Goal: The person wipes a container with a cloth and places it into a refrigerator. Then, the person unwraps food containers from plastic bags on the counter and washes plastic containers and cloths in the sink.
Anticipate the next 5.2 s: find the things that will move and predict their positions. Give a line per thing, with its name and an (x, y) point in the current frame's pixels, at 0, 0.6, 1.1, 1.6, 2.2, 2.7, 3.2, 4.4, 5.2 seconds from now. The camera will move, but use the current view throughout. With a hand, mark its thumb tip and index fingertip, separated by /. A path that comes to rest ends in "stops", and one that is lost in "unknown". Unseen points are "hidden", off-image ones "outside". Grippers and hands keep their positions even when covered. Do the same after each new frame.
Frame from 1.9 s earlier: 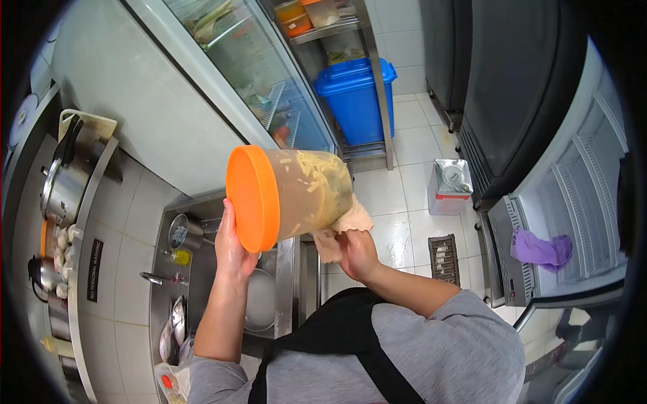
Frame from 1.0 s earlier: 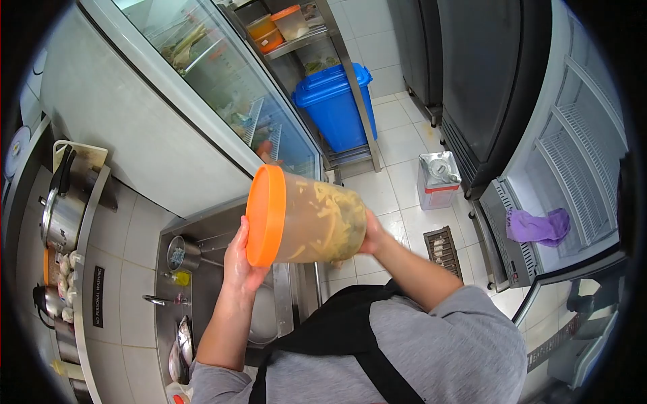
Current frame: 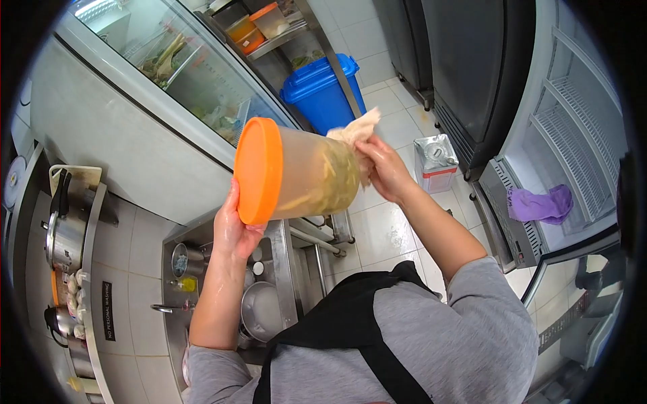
tall clear container with orange lid: (297, 173) (287, 156) (375, 156) (468, 110) (474, 87) (526, 60) hidden hidden hidden
peach cloth: (358, 136) (319, 207) (407, 164) (502, 117) (478, 147) (523, 107) hidden (591, 187) (460, 161)
left hand: (233, 180)/(256, 177) (219, 170)/(240, 168) (278, 150)/(313, 142) (381, 101)/(402, 99) (424, 59)/(440, 64) (489, 12)/(504, 24) unknown
right hand: (358, 141)/(347, 134) (317, 233)/(296, 235) (433, 130)/(390, 124) (476, 172)/(484, 120) (505, 122)/(481, 111) (514, 97)/(566, 108) unknown

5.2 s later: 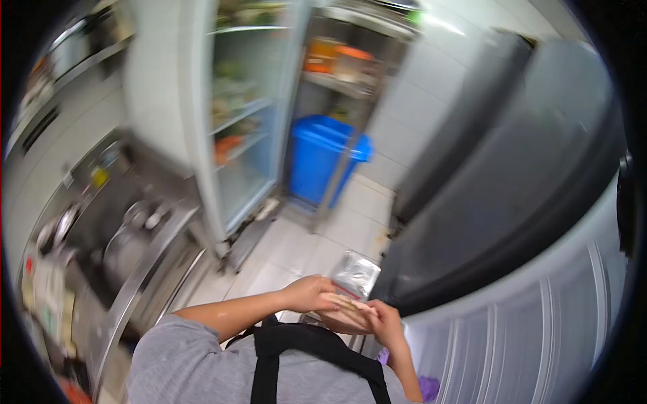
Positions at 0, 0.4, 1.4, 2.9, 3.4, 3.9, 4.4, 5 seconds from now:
peach cloth: (346, 311) (222, 294) (120, 236) (82, 300) (85, 301) (88, 303) (70, 308) (43, 290)
left hand: (338, 309)/(330, 300) (178, 285)/(189, 275) (62, 340)/(57, 338) unknown
right hand: (366, 313)/(365, 305) (188, 273)/(182, 272) (88, 245)/(86, 229) (51, 299)/(55, 304) (53, 298)/(57, 302) (56, 299)/(61, 305) (40, 303)/(45, 306) (34, 298)/(30, 289)

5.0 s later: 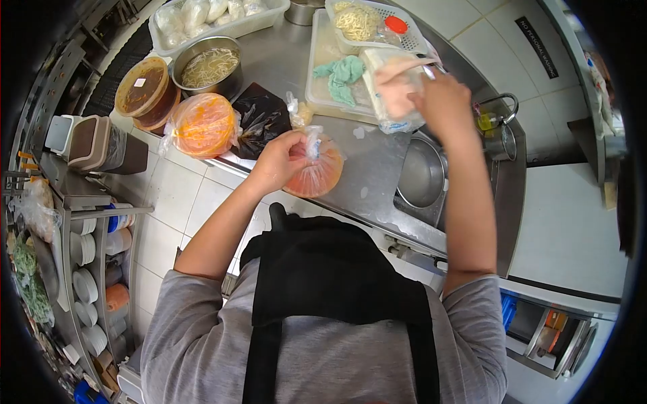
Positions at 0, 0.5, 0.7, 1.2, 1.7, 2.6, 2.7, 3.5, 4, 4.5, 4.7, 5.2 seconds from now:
clear plastic bag: (313, 162) (311, 163) (312, 160) (312, 166) (319, 164) (320, 158) (322, 158) (317, 163) (324, 165) (323, 159) (322, 158) (322, 183)
left hand: (314, 160)/(311, 148) (307, 162)/(304, 152) (315, 163)/(311, 147) (314, 171)/(311, 157) (316, 175)/(315, 161) (322, 168)/(316, 151) (327, 169)/(319, 145) (309, 169)/(304, 152) (319, 163)/(320, 157) (295, 177)/(294, 163) (286, 175)/(297, 141) (302, 183)/(306, 151)
right hand: (417, 91)/(425, 79) (330, 154)/(332, 151) (330, 152)/(332, 148) (326, 166)/(327, 160) (360, 190)/(362, 177) (338, 156)/(337, 150) (334, 163)/(333, 150) (348, 152)/(346, 145) (341, 160)/(342, 149) (320, 181)/(319, 167) (326, 182)/(325, 159) (348, 140)/(341, 146)

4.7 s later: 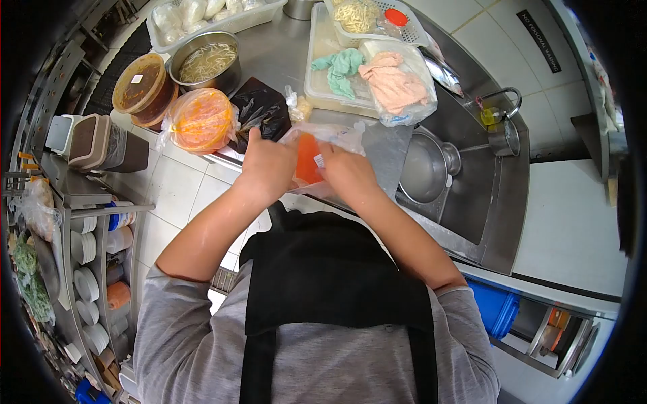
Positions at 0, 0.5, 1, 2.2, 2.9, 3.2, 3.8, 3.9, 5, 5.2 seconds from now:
round tub of orange sauce: (315, 164) (320, 163) (320, 163) (387, 140) (455, 161) (459, 164) (470, 140) (474, 136) (489, 139) (491, 145)
clear plastic bag: (321, 151) (322, 178) (319, 186) (324, 159) (326, 169) stops
clear round lid with white label: (312, 159) (320, 156) (320, 157) (406, 136) (472, 163) (464, 164) (471, 139) (474, 136) (490, 138) (492, 145)
left hand: (284, 169)/(295, 135) (301, 177)/(305, 145) (303, 194)/(286, 147) (280, 159)/(289, 142) (416, 167)/(418, 149) (465, 154)/(449, 143) (467, 131)/(459, 128) (470, 126)/(464, 127) (487, 110)/(486, 120) (494, 114)/(494, 126)
right hand: (326, 177)/(325, 153) (348, 133)/(341, 139) (345, 149)/(336, 144) (433, 136)/(413, 127) (490, 170)/(474, 159) (484, 173)/(471, 161) (480, 119)/(489, 112) (467, 124)/(475, 114) (499, 150)/(491, 141) (504, 157)/(495, 147)

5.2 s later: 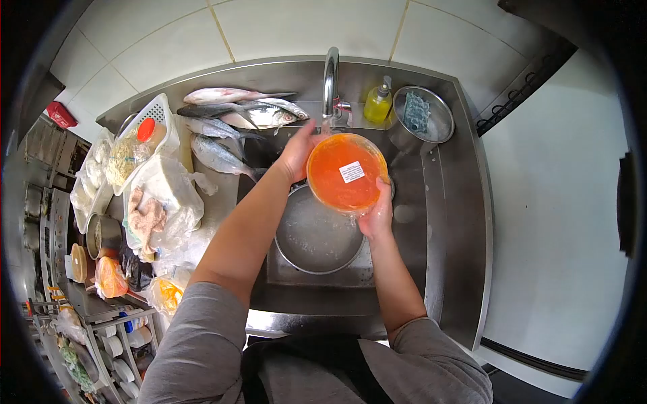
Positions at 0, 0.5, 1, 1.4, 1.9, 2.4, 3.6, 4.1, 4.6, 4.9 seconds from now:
round tub of orange sauce: (347, 174) (341, 161) (315, 172) (298, 162) (295, 175) (309, 174) (341, 162) (302, 181) (273, 192) (248, 221)
clear round lid with white label: (348, 172) (342, 159) (314, 169) (298, 159) (295, 173) (309, 170) (342, 159) (302, 178) (272, 189) (247, 218)
left hand: (319, 122)/(345, 135) (300, 163)/(322, 158) (289, 155)/(304, 159) (264, 158)/(283, 152) (257, 174)/(275, 165) (268, 164)/(285, 159) (301, 172)/(323, 163) (253, 159)/(280, 163) (241, 187)/(261, 181) (217, 222)/(228, 208)
right hand: (381, 177)/(364, 168) (381, 162)/(365, 151) (354, 143)/(333, 146) (326, 139)/(306, 139) (333, 164)/(319, 170) (329, 136)/(318, 140) (380, 161)/(361, 151) (339, 163)/(321, 160) (298, 142)/(292, 150) (257, 188)/(256, 182)

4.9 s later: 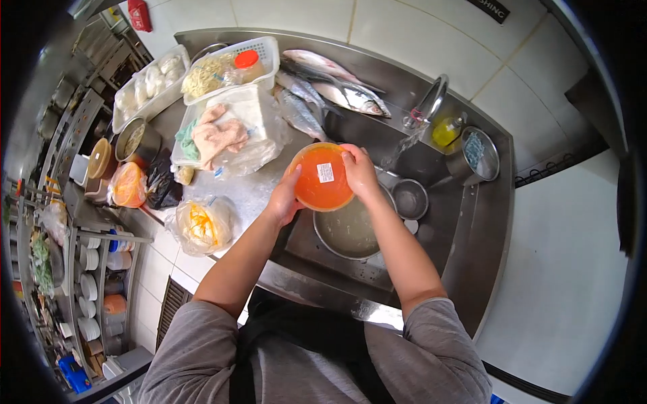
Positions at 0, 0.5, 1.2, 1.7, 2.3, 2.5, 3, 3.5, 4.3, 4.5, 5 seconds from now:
round tub of orange sauce: (323, 178) (258, 214) (254, 218) (250, 217) (248, 218) (254, 216) (252, 215) (242, 222) (248, 217) stops
clear round lid with white label: (323, 175) (256, 211) (250, 216) (244, 216) (242, 217) (247, 215) (246, 215) (241, 216) (363, 204) (382, 173) (388, 148)
left hand: (299, 166)/(308, 160) (230, 204)/(238, 200) (222, 201)/(235, 192) (211, 200)/(230, 191) (215, 202)/(232, 192) (222, 194)/(236, 191) (218, 216)/(224, 208) (202, 221)/(217, 213) (221, 226)/(217, 207) (224, 215)/(212, 197) (321, 175)/(319, 158)
right hand: (344, 153)/(342, 148) (274, 187)/(273, 181) (251, 188)/(257, 186) (249, 188)/(255, 185) (243, 192)/(247, 186) (261, 188)/(265, 181) (269, 192)/(275, 192) (262, 195)/(266, 192) (382, 208)/(385, 206) (394, 165)/(399, 165) (401, 135)/(403, 133)

